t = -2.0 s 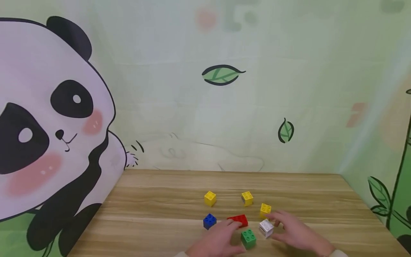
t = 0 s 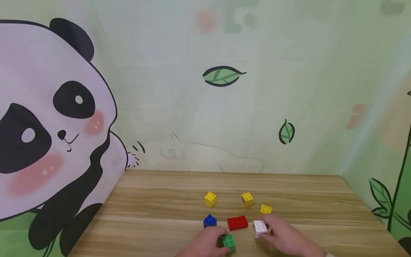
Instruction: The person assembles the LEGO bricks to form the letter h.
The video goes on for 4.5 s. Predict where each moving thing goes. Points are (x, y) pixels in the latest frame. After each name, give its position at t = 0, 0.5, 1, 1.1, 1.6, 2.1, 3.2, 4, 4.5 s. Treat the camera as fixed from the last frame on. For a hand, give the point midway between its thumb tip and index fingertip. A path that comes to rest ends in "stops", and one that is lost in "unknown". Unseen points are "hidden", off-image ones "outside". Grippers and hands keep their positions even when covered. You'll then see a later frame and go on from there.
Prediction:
green square LEGO brick: (229, 243) (218, 244) (210, 245) (208, 245) (206, 245) (206, 246) (209, 251) stops
white square LEGO brick: (260, 228) (248, 231) (234, 234) (231, 235) (218, 235) (211, 236) (205, 238) stops
left hand: (227, 237) (217, 235) (209, 237) stops
right hand: (248, 221) (238, 223) (226, 227) (224, 227) (213, 228) (207, 230) (201, 233) stops

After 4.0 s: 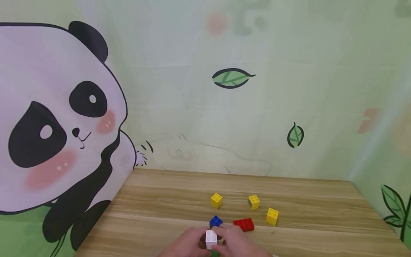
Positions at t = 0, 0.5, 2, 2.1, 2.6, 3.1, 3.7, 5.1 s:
green square LEGO brick: (215, 253) (214, 253) (214, 253) (214, 253) (214, 253) (214, 253) (213, 252) (193, 226)
white square LEGO brick: (211, 239) (212, 239) (212, 239) (212, 240) (213, 240) (212, 240) (211, 240) (191, 215)
left hand: (211, 238) (212, 238) (212, 235) (212, 235) (212, 235) (212, 236) (210, 237) (191, 215)
right hand: (207, 234) (208, 235) (208, 235) (208, 236) (208, 234) (208, 235) (210, 230) (243, 228)

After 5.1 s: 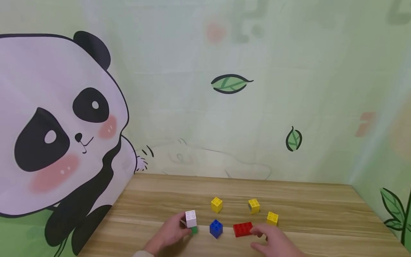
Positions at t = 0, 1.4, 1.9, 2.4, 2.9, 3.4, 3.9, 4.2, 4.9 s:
green square LEGO brick: (193, 229) (175, 216) stops
white square LEGO brick: (191, 218) (172, 206) stops
left hand: (192, 219) (174, 205) (173, 198) (189, 199) (212, 215) (214, 221) stops
right hand: (243, 231) (255, 227) (259, 223) (264, 217) (265, 213) stops

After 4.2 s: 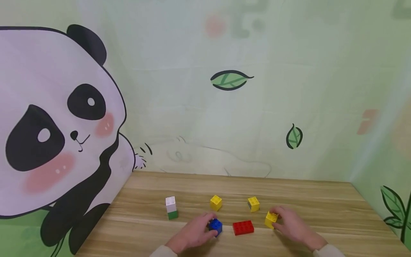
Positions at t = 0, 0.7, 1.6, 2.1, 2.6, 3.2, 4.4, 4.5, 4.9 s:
yellow square LEGO brick: (271, 219) (270, 219) (267, 221) (263, 223) (256, 224) (247, 221) (227, 223) (225, 223) (220, 225)
right hand: (263, 212) (261, 211) (258, 211) (254, 213) (248, 216) (241, 215) (223, 214) (221, 214) (215, 215)

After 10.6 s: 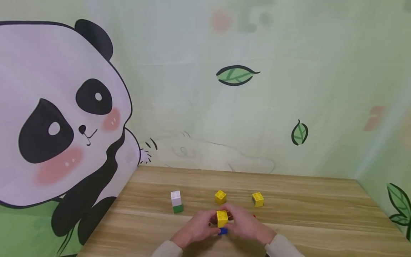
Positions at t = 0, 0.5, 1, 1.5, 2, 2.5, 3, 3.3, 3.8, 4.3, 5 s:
blue square LEGO brick: (223, 231) (228, 227) (229, 224) stops
yellow square LEGO brick: (222, 218) (227, 216) (228, 213) stops
left hand: (219, 217) (222, 215) (223, 212) (224, 211) (222, 213) (223, 212) (223, 211) (223, 211) (216, 207) (204, 200) (177, 186)
right hand: (217, 211) (221, 209) (222, 206) (225, 204) (224, 204) (225, 203) (225, 203) (225, 204) (228, 202) (239, 201) (242, 211)

